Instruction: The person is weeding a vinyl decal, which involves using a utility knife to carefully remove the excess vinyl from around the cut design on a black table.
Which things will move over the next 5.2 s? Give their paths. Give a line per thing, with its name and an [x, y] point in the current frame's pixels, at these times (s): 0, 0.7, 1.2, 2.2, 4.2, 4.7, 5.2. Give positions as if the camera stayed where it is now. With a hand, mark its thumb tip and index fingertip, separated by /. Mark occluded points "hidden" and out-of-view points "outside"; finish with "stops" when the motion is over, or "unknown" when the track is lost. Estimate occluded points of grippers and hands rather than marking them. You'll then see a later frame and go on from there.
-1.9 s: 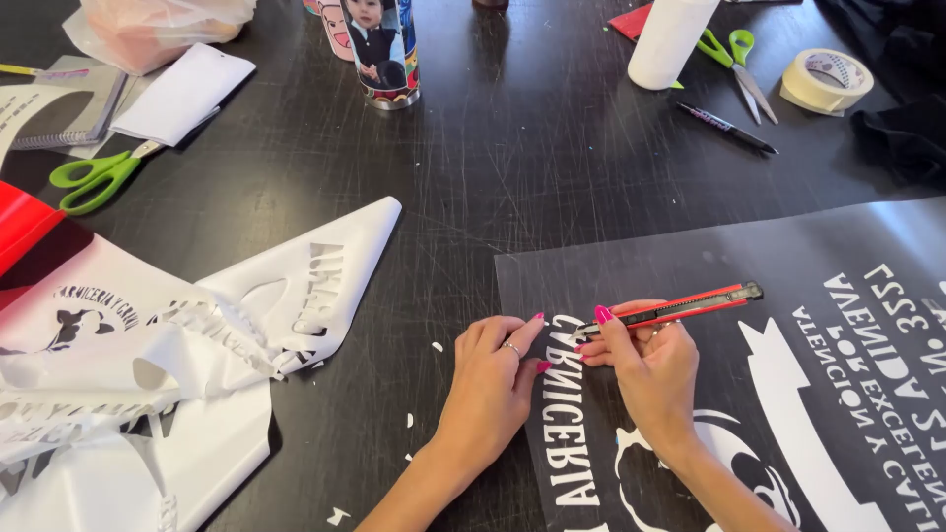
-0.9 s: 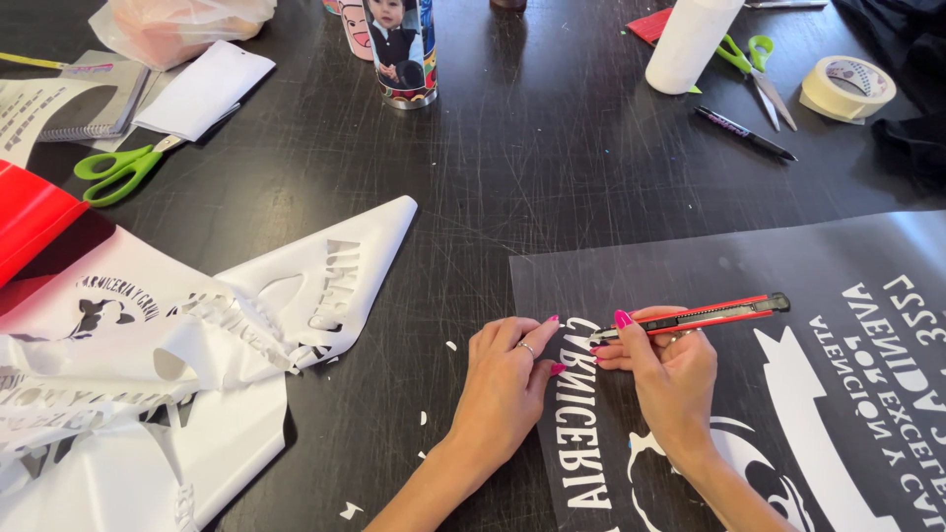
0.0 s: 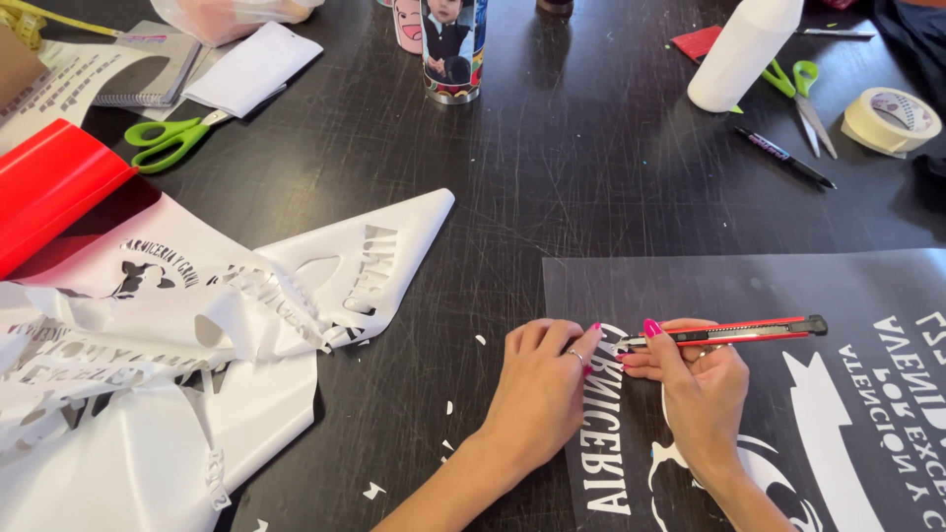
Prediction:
red utility knife: [721, 334] [725, 333] [720, 331] outside outside outside outside
clear decal sheet with white cow logos: [820, 406] [820, 406] [820, 406] [820, 406] [820, 406] [820, 406] [854, 485]
left hand: [565, 374]/[594, 329] [576, 369]/[602, 342] [585, 370]/[610, 348] [546, 314]/[547, 319] unknown
right hand: [652, 327]/[651, 332] [655, 327]/[659, 329] [649, 325]/[651, 328] outside outside outside outside

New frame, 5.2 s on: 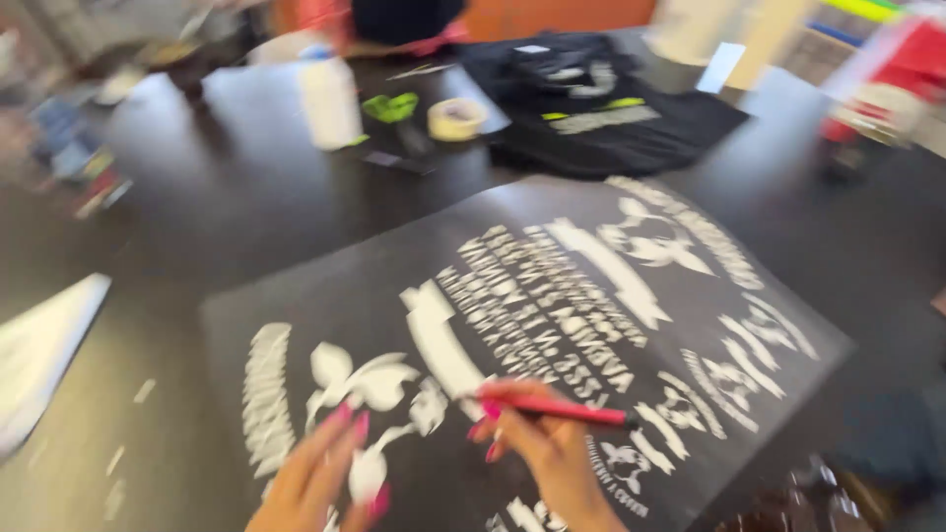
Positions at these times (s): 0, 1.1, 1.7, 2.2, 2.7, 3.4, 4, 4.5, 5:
red utility knife: [551, 408] [478, 339] [509, 331] [451, 246] [428, 246] [419, 243] stops
clear decal sheet with white cow logos: [554, 355] [514, 339] [505, 337] [491, 341] [482, 318] stops
left hand: [372, 484]/[362, 423] [327, 457]/[260, 378] [320, 442]/[268, 371] [347, 387]/[329, 319] [359, 334]/[342, 287] [367, 333]/[354, 285] [363, 315]/[366, 278] [367, 319]/[356, 278] [368, 321]/[353, 276]
right hand: [493, 408]/[484, 394] [435, 333]/[432, 317] [477, 323]/[469, 313] [414, 262]/[417, 256] [392, 262]/[404, 260] [382, 256]/[388, 263] stops

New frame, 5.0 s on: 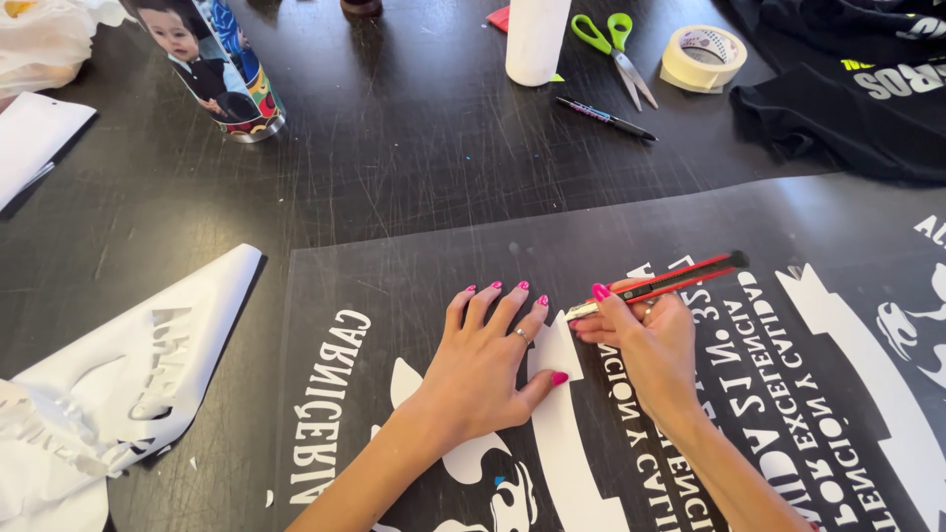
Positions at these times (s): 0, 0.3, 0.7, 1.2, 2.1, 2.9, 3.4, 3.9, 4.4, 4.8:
left hand: [559, 376]/[543, 302] [551, 378]/[540, 311] [550, 379]/[539, 313] [550, 379]/[541, 314] [551, 380]/[540, 313] [549, 380]/[540, 315] [549, 380]/[540, 312] [554, 377]/[562, 305] [562, 378]/[550, 312] [554, 376]/[558, 305]
right hand: [598, 288]/[593, 302] [599, 296]/[606, 289] [599, 292]/[610, 288] [599, 292]/[607, 291] [598, 294]/[603, 288] [601, 292]/[606, 290] [598, 293]/[607, 291] [598, 295]/[607, 292] [604, 291]/[598, 313] [603, 303]/[608, 296]

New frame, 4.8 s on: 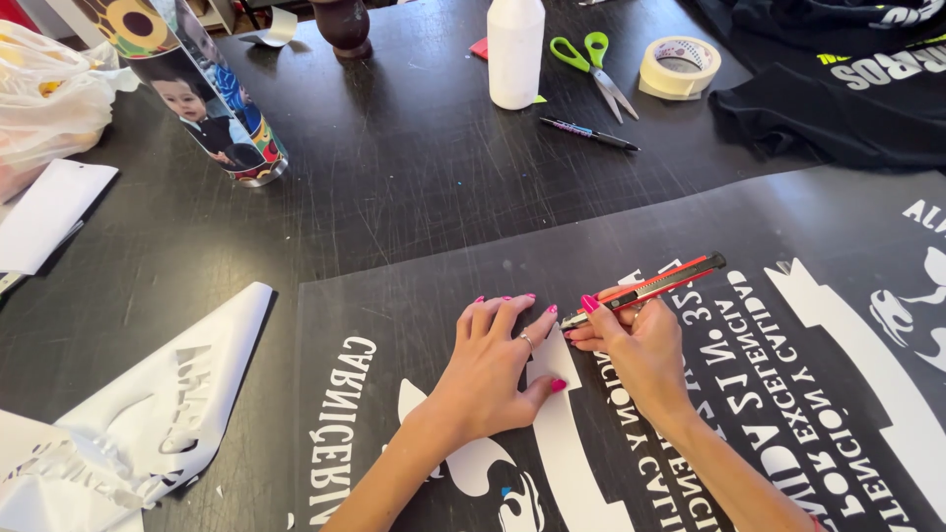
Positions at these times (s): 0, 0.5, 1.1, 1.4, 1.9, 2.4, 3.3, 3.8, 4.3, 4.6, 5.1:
red utility knife: [645, 290] [654, 288] [645, 288] [634, 292] [627, 292] [628, 289] [768, 472] [749, 522] stops
white vinyl ribbon-tail scrap: [550, 341] [550, 341] [554, 339] [545, 351] [533, 348] [467, 291] hidden hidden hidden hidden hidden
left hand: [552, 384]/[551, 315] [544, 378]/[558, 342] [538, 344]/[541, 346] [531, 342]/[527, 350] [514, 340]/[509, 347] [456, 279]/[444, 279] [504, 457]/[512, 449] outside outside stops
right hand: [593, 310]/[599, 303] [599, 301]/[605, 298] [596, 307]/[602, 301] [589, 310]/[595, 303] [577, 313]/[585, 306] [576, 303]/[583, 298] [690, 485]/[672, 487] outside/[671, 529] [674, 524]/[666, 524] [674, 527]/[662, 524] [673, 528]/[670, 528]

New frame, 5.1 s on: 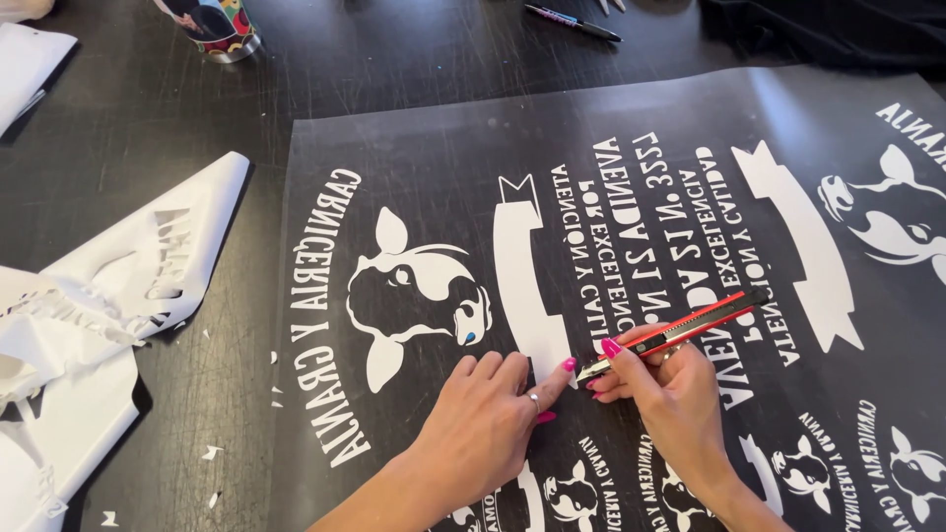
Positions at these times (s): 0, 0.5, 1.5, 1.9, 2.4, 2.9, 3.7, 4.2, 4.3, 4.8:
red utility knife: [674, 332] [671, 333] [676, 330] [674, 330] [677, 331] [677, 332] [703, 217] [609, 148] stops
white vinyl ribbon-tail scrap: [551, 365] [551, 365] [553, 371] [560, 365] [544, 368] [490, 382] [309, 347] [210, 328] stops
left hand: [526, 415]/[570, 363] [519, 424]/[572, 367] [559, 391]/[556, 360] [561, 371]/[554, 371] [531, 359]/[531, 368] [478, 374]/[475, 384] [237, 227]/[230, 261] [455, 245]/[442, 202] [490, 241]/[480, 188] [508, 255]/[482, 180]
right hand: [611, 346]/[609, 350] [611, 348]/[607, 351] [618, 344]/[614, 346] [610, 343]/[604, 347] [615, 341]/[611, 339] [617, 344]/[610, 340] [629, 224]/[625, 213] [559, 158]/[563, 163] [563, 152]/[566, 163] [561, 161]/[564, 173]

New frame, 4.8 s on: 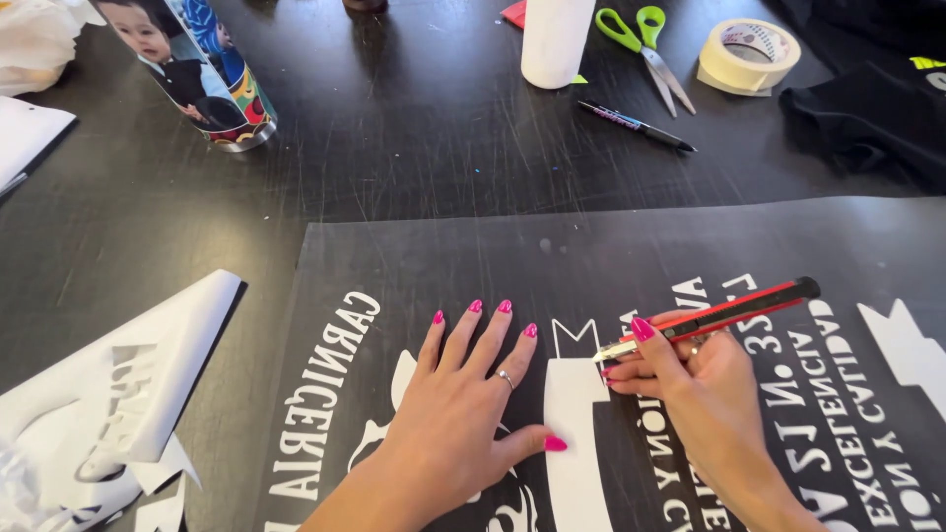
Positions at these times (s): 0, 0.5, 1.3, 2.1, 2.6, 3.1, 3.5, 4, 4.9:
red utility knife: [709, 318] [698, 316] [694, 315] [710, 318] [731, 319] [624, 420] [547, 492] [536, 487] [533, 497]
white vinyl banner centre piece: [573, 465] [573, 465] [573, 465] [566, 449] [562, 459] [561, 470] [562, 457] [555, 505] [557, 515]
left hand: [560, 438]/[531, 330] [559, 434]/[527, 327] [557, 434]/[525, 327] [567, 348]/[567, 356] [542, 361]/[560, 358] [545, 365]/[548, 375] [565, 380]/[546, 364] [558, 398]/[563, 371] [560, 394]/[545, 407]
right hand: [641, 324]/[641, 336] [632, 318]/[625, 333] [628, 320]/[620, 336] [645, 318]/[641, 325] [675, 303]/[656, 306] [904, 465]/[866, 432] [577, 477]/[560, 402] [578, 480]/[562, 415] [558, 475]/[559, 418]

